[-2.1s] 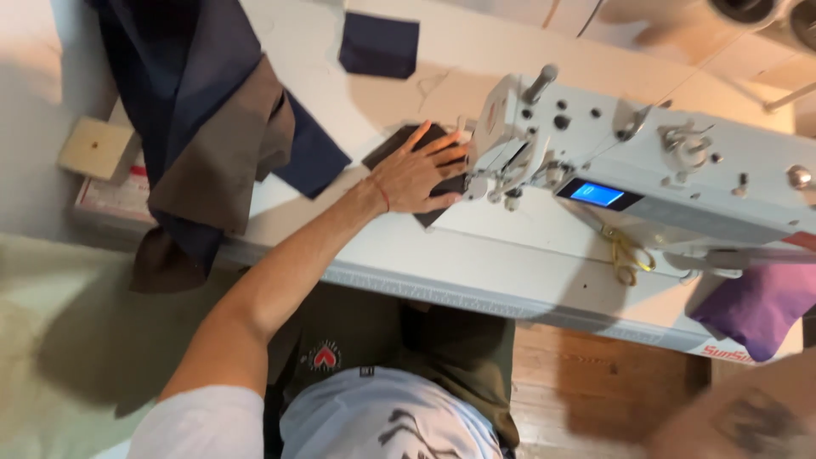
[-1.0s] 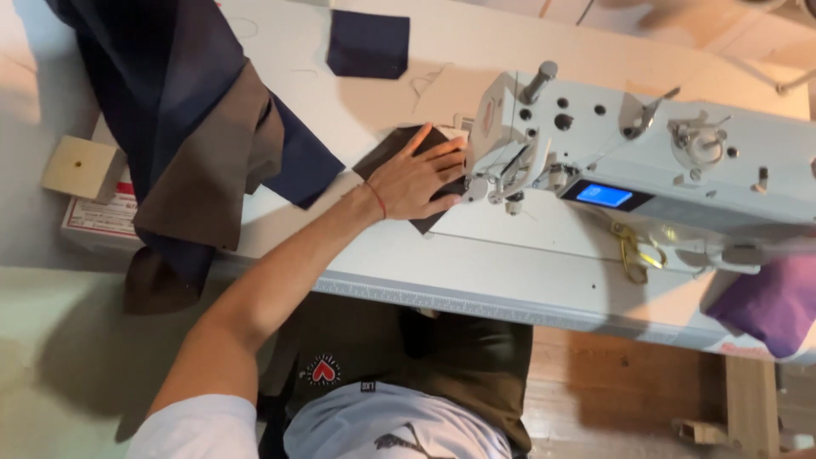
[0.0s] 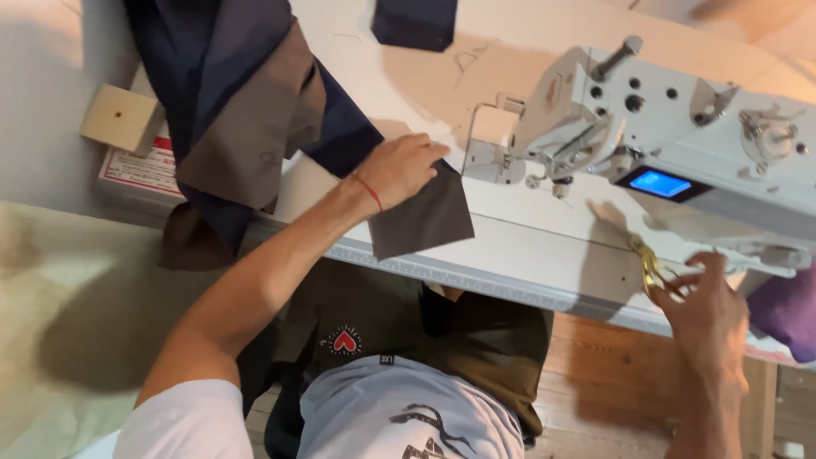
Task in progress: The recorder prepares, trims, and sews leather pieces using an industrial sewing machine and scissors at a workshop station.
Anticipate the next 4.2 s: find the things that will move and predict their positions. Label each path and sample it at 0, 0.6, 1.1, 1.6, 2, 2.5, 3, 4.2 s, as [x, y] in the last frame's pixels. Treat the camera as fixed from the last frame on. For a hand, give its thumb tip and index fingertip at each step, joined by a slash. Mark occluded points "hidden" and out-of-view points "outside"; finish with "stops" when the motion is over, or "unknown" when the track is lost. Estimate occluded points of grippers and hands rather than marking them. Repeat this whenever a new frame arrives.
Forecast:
dark brown pocket piece with clipped corners: [420, 210] [418, 194] [424, 183] [438, 181] [435, 191] [435, 192] [431, 196] [433, 227]
gold-handled scissors: [645, 259] [469, 245] [437, 174] [478, 221] [500, 221] [489, 188] [504, 215] [642, 233]
left hand: [433, 170]/[445, 144] [427, 135]/[419, 136] [425, 128]/[415, 128] [438, 20]/[447, 2] [456, 157]/[451, 138] [463, 158]/[455, 152] [449, 160]/[444, 154] [486, 163]/[486, 159]
right hand: [650, 287]/[690, 262] [522, 259]/[465, 285] [459, 171]/[420, 199] [517, 224]/[462, 250] [534, 222]/[489, 259] [496, 193]/[481, 221] [505, 247]/[503, 247] [506, 181]/[511, 180]

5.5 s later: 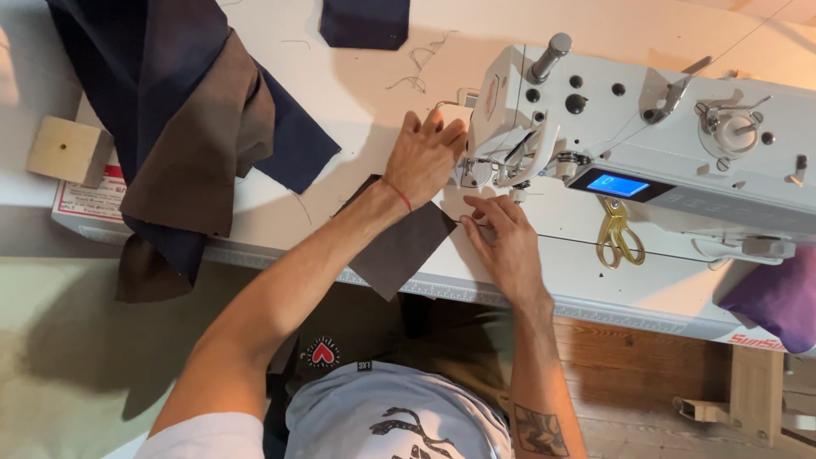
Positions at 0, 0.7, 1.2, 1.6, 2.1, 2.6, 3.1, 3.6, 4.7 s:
dark brown pocket piece with clipped corners: [394, 238] [394, 238] [394, 238] [394, 238] [394, 238] [394, 238] [394, 238] [394, 238] [485, 263]
left hand: [454, 152]/[452, 147] [446, 167]/[444, 159] [431, 168]/[426, 167] [431, 163]/[428, 161] [425, 154]/[425, 149] [425, 188]/[444, 155] [460, 100]/[466, 57] [385, 102]/[386, 39] [423, 226]/[438, 188]
right hand: [464, 220]/[465, 200] [452, 229]/[458, 207] [427, 209]/[444, 196] [421, 213]/[447, 207] [415, 199]/[445, 176] [477, 238]/[491, 203] [514, 189]/[515, 166] [451, 221]/[471, 177] [480, 249]/[512, 211]

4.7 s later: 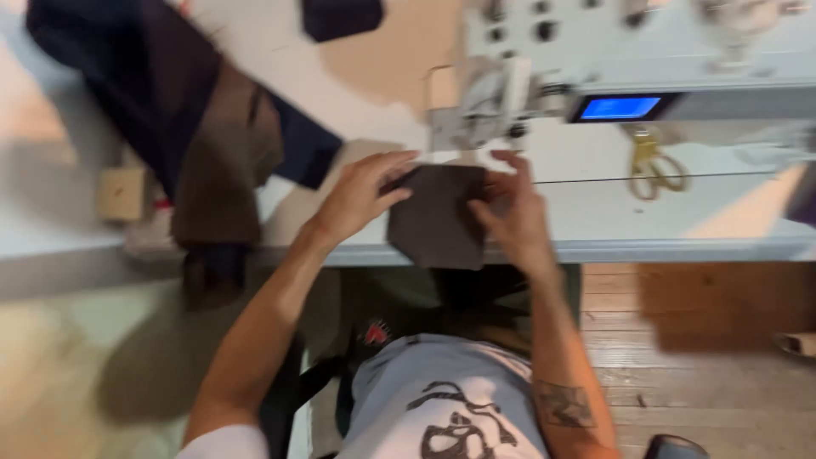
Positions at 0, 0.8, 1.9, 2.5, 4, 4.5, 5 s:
dark brown pocket piece with clipped corners: [440, 215] [402, 229] [394, 233] [405, 221] [405, 215] [406, 206] [398, 206]
left hand: [410, 197]/[415, 154] [367, 184]/[382, 169] [426, 199]/[433, 188] [418, 174]/[430, 170] [413, 216]/[422, 182] [411, 201]/[435, 176] [434, 222]/[433, 171]
right hand: [473, 203]/[495, 155] [437, 210]/[443, 195] [449, 220]/[451, 210] [455, 229]/[464, 219] [462, 246]/[457, 231] [456, 210]/[448, 192] [451, 204]/[448, 184]

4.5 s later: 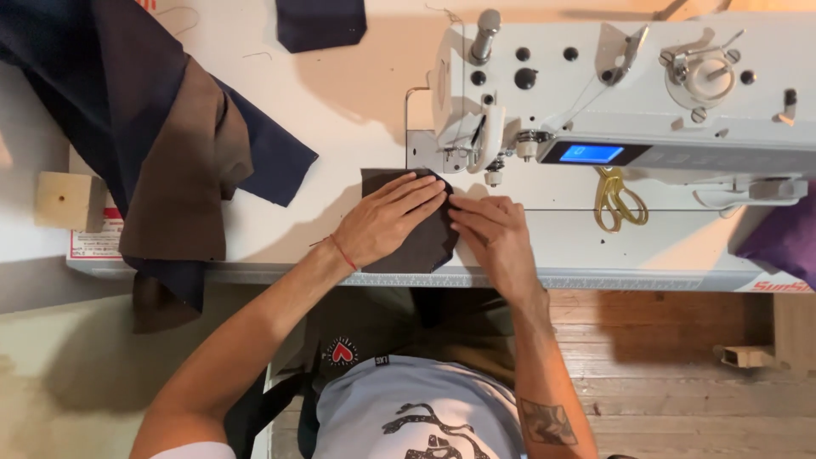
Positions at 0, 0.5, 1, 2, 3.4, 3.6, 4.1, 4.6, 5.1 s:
left hand: [413, 215]/[440, 193] [434, 239]/[440, 188] [427, 238]/[439, 191] [423, 238]/[443, 211] [428, 242]/[444, 207] [430, 246]/[444, 210] [444, 251]/[441, 212] [443, 248]/[442, 209] [439, 257]/[438, 203]
right hand: [458, 230]/[452, 212] [453, 224]/[453, 203] [445, 248]/[440, 224] [455, 274]/[439, 251] [454, 275]/[442, 254] [454, 276]/[443, 257] [479, 243]/[472, 227] [448, 242]/[449, 201] [448, 247]/[451, 202]

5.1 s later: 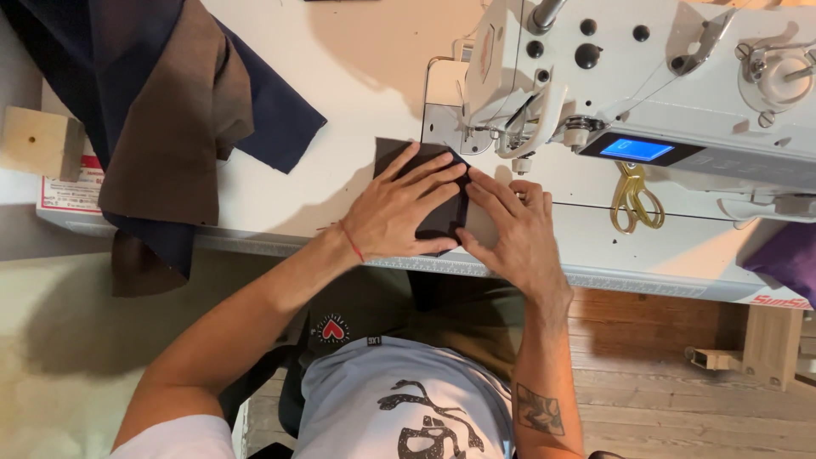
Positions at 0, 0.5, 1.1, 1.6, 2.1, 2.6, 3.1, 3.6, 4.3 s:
dark brown pocket piece with clipped corners: [421, 196] [421, 192] [420, 174] [420, 157] [419, 155] [418, 153] [417, 151] [417, 161] [417, 159]
left hand: [451, 244]/[456, 187] [451, 251]/[460, 200] [445, 242]/[459, 186] [447, 218]/[460, 168] [446, 217]/[460, 166] [447, 219]/[460, 165] [445, 215]/[460, 168] [443, 221]/[460, 179] [440, 221]/[460, 181]
right hand: [462, 235]/[470, 187] [462, 236]/[472, 189] [463, 213]/[472, 166] [464, 195]/[472, 148] [463, 195]/[471, 144] [463, 194]/[471, 144] [463, 193]/[469, 143] [510, 150]/[514, 136] [676, 221]/[729, 207]

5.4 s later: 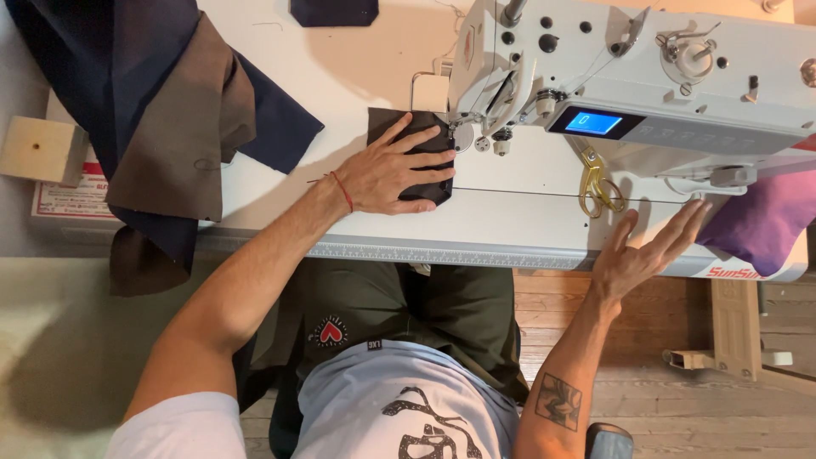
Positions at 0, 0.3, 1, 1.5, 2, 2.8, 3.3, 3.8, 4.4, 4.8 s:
dark brown pocket piece with clipped corners: [411, 158] [410, 155] [411, 149] [413, 145] [412, 144] [415, 141] [414, 137] [415, 128] [415, 111] [414, 103]
left hand: [435, 210]/[452, 174] [434, 208]/[449, 173] [433, 200]/[445, 178] [430, 201]/[440, 187] [433, 202]/[442, 192] [443, 191]/[450, 164] [444, 178]/[437, 149] [444, 176]/[446, 107] [445, 163]/[445, 101] [447, 156]/[442, 100]
right hand: [634, 210]/[697, 203] [593, 211]/[610, 202] [453, 207]/[453, 174] [459, 205]/[457, 186] [455, 206]/[453, 183] [461, 201]/[458, 177] [465, 196]/[460, 171] [464, 191]/[459, 160] [464, 181]/[458, 149] [462, 173]/[459, 140]

